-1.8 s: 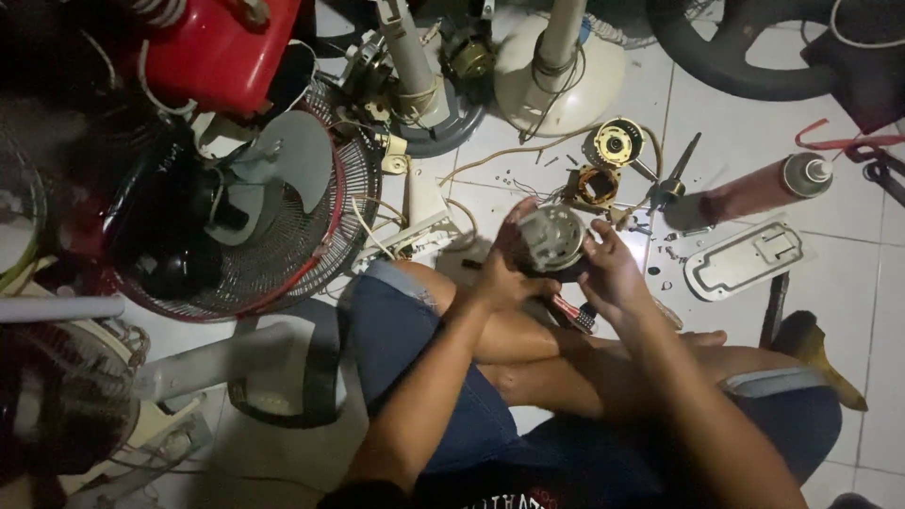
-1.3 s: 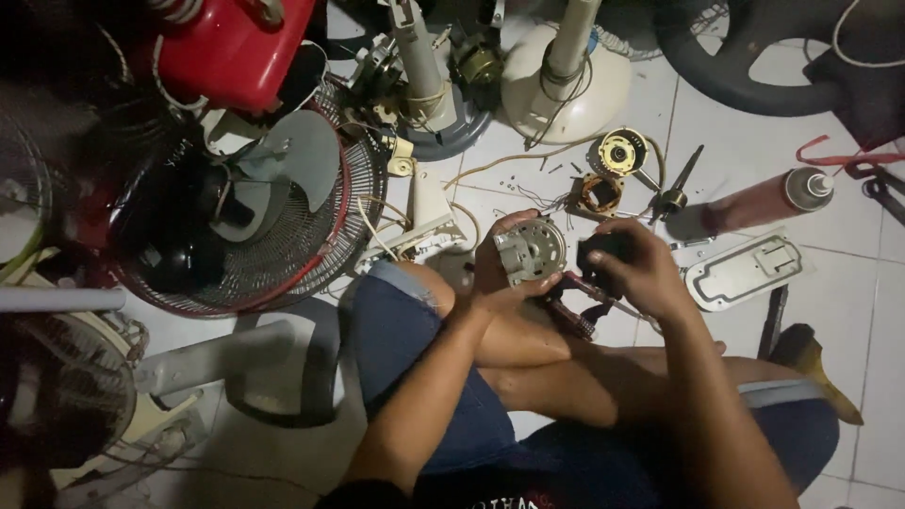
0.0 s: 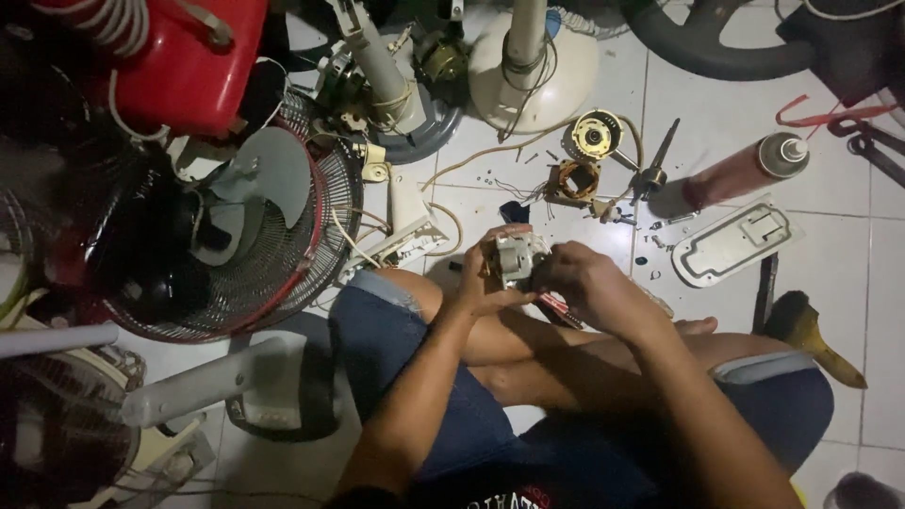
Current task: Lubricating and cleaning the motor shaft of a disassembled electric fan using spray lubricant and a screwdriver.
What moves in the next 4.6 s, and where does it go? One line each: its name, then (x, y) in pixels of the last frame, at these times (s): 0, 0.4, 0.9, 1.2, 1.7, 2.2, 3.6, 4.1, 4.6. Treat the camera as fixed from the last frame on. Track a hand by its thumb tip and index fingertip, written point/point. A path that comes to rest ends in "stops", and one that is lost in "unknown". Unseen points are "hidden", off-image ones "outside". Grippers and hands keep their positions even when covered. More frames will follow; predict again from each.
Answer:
silver metal motor housing with gearbox: (516, 260) (510, 250) (505, 231) (535, 225) (530, 234) (527, 227) (522, 232) (522, 245) (527, 236)
small dark cloth: (543, 270) (533, 259) (549, 251) (584, 252) (566, 266) (578, 247) hidden (545, 230) (570, 229)
left hand: (544, 295)/(527, 231) (539, 287)/(520, 224) (541, 258)/(506, 221) (542, 269)/(509, 223) (538, 284)/(528, 236) (526, 253)/(521, 236) (515, 250)/(518, 246) (522, 255)/(519, 261) (515, 244)/(519, 225)
right hand: (551, 284)/(539, 280) (552, 268)/(542, 262) (536, 251)/(542, 231) (570, 245)/(566, 219) (559, 246)/(553, 234) (557, 240)/(561, 217) (541, 262)/(539, 249) (555, 241)/(553, 229) (544, 241)/(567, 229)

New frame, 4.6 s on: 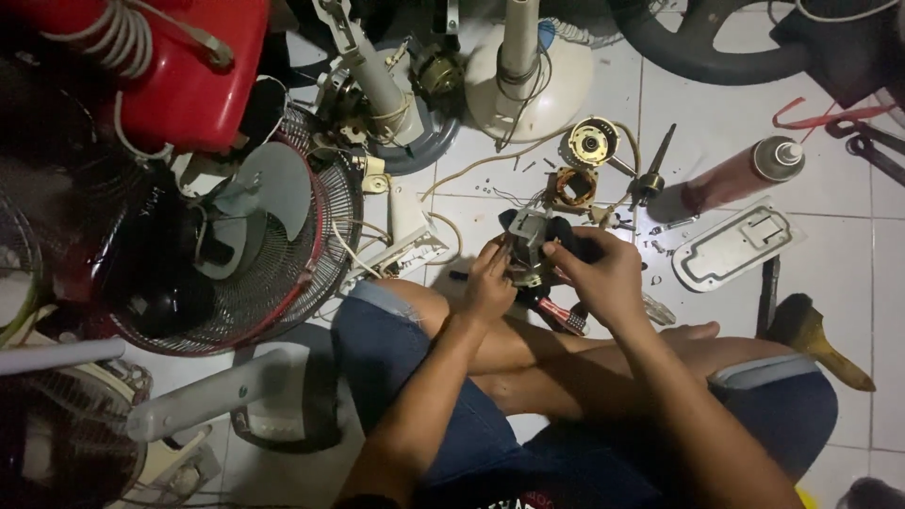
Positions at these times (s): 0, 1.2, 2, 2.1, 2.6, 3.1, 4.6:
silver metal motor housing with gearbox: (526, 246) (533, 251) (532, 259) (531, 258) (520, 247) (552, 247) (496, 234)
small dark cloth: (568, 239) (560, 244) (557, 256) (556, 256) (585, 280) (581, 259) hidden
left hand: (515, 254)/(519, 235) (512, 263)/(530, 243) (507, 275)/(528, 252) (506, 276)/(525, 251) (511, 265)/(518, 253) (521, 245)/(543, 231) (501, 261)/(493, 202)
right hand: (542, 251)/(565, 239) (557, 266)/(560, 233) (546, 264)/(561, 248) (546, 263)/(562, 247) (576, 254)/(578, 251) (551, 272)/(567, 216) (573, 242)/(581, 244)

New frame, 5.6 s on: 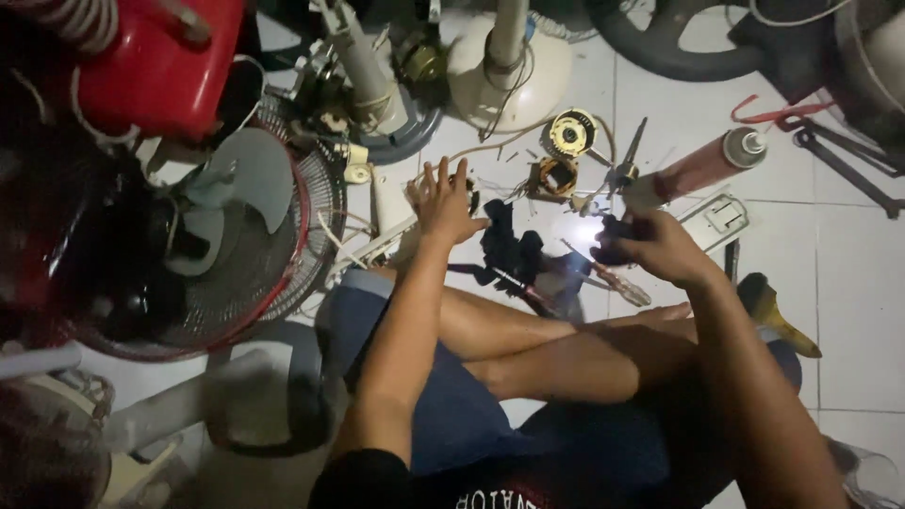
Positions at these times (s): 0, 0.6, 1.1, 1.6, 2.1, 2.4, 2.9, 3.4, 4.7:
small dark cloth: (612, 240) (576, 235) (569, 205) (563, 179) (573, 209) (625, 229) (632, 231) (627, 234) (639, 234)
long dark cloth: (509, 246) (509, 246) (540, 239) (532, 227) (517, 212) (544, 236) (538, 237) (541, 245) (564, 217)
left hand: (494, 218)/(462, 160) (573, 260)/(573, 216) (531, 234)/(531, 223) (532, 231)/(531, 225) (562, 213)/(554, 222) (549, 227)/(540, 220) (542, 236)/(530, 227) (517, 245)/(510, 236) (560, 192)/(569, 173)
right hand: (597, 246)/(616, 243) (587, 242)/(581, 232) (599, 224)/(601, 208) (560, 201)/(576, 159) (572, 222)/(563, 197) (633, 223)/(629, 213) (640, 230)/(630, 223) (638, 229)/(628, 225) (645, 230)/(641, 229)

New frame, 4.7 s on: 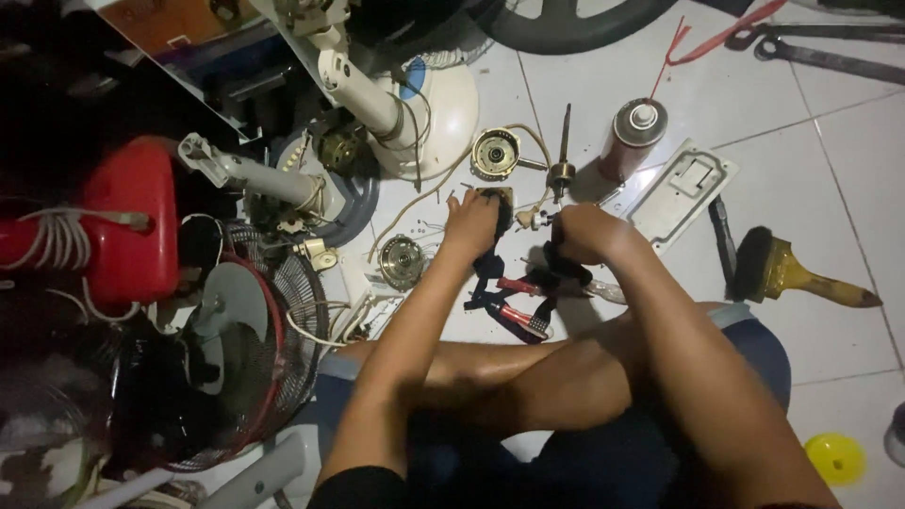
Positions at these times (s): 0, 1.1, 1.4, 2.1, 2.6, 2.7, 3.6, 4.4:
small dark cloth: (563, 254) (557, 246) (460, 292) (435, 306) (466, 275) (474, 270) (397, 332) (467, 281)
long dark cloth: (492, 254) (477, 300) (438, 304) (444, 328) (433, 325) (429, 323) (446, 345) (446, 331)
motor stator with copper windings: (495, 206) (455, 267) (458, 271) (463, 280) (467, 287) (465, 287) (450, 276) (464, 272)
left hand: (485, 229)/(493, 206) (463, 303)/(449, 282) (465, 310)/(446, 307) (445, 327)/(443, 315) (454, 333)/(441, 331) (453, 333)/(440, 328) (431, 307)/(456, 299) (432, 299)/(446, 303)
right hand: (565, 251)/(566, 247) (567, 243)/(561, 226) (481, 290)/(457, 271) (453, 303)/(431, 294) (470, 266)/(456, 258) (481, 259)/(477, 244) (406, 321)/(383, 316) (456, 274)/(452, 264)

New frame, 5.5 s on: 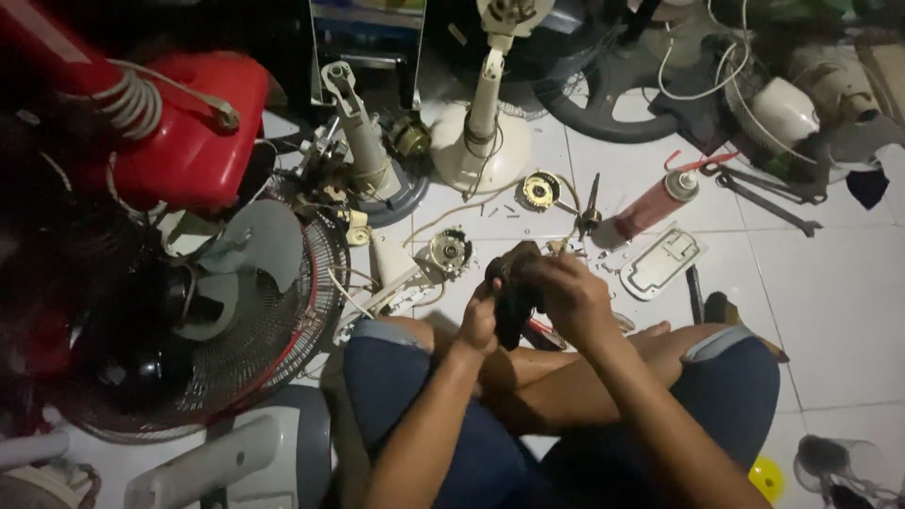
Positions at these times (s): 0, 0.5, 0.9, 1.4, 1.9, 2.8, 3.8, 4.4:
small dark cloth: (529, 283) (524, 282) (558, 277) (537, 300) (541, 301) (530, 293) (579, 263) (549, 286)
long dark cloth: (509, 318) (495, 317) (495, 309) (482, 302) (487, 301) (499, 306) (507, 311) (505, 315)
motor stator with copper windings: (516, 264) (501, 263) (505, 264) (489, 258) (494, 253) (503, 256) (522, 268) (518, 270)
left hand: (495, 279)/(508, 280) (472, 276)/(487, 278) (471, 278)/(483, 279) (464, 275)/(479, 268) (466, 278)/(480, 264) (481, 273)/(495, 272) (497, 277)/(507, 285) (505, 298)/(512, 285)
right hand: (541, 278)/(525, 271) (549, 282)/(542, 267) (564, 273)/(565, 265) (545, 298)/(539, 282) (542, 298)/(544, 284) (532, 311)/(530, 281) (588, 266)/(599, 249) (558, 291)/(557, 274)

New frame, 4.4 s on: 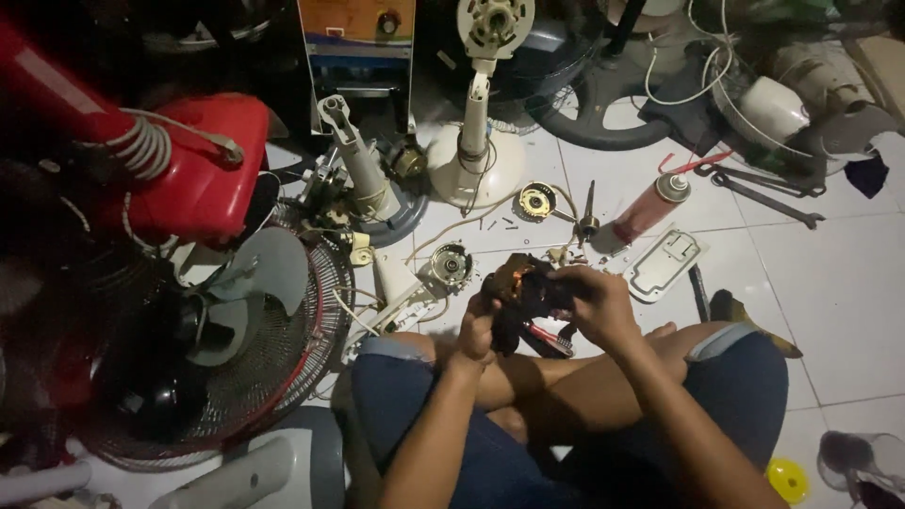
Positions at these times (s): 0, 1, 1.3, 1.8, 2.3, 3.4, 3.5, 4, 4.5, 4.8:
small dark cloth: (544, 293) (561, 292) (594, 295) (576, 306) (579, 315) (577, 302) (580, 304) (567, 307) stops
long dark cloth: (506, 325) (512, 340) (523, 316) (552, 326) (558, 331) (535, 306) (536, 302) (529, 305) (528, 320) (535, 314)
motor stator with copper windings: (516, 280) (529, 300) (545, 297) (550, 294) (567, 304) (590, 271) (587, 269) (557, 274) (551, 284) (563, 274)
left hand: (505, 308)/(511, 295) (501, 308)/(519, 303) (544, 328)/(537, 324) (530, 328)/(548, 306) (533, 338)/(560, 310) (517, 302)/(514, 279) (517, 299)/(514, 280) (532, 301)/(535, 288) (510, 288)/(529, 281) (545, 343)/(538, 293)
right hand: (553, 297)/(551, 281) (574, 306)/(561, 287) (606, 302)/(591, 284) (580, 290)/(578, 284) (583, 299)/(580, 296) (599, 277)/(591, 276) (573, 291)/(582, 289) (580, 289)/(578, 272) (570, 298)/(572, 280) (566, 323)/(580, 295)

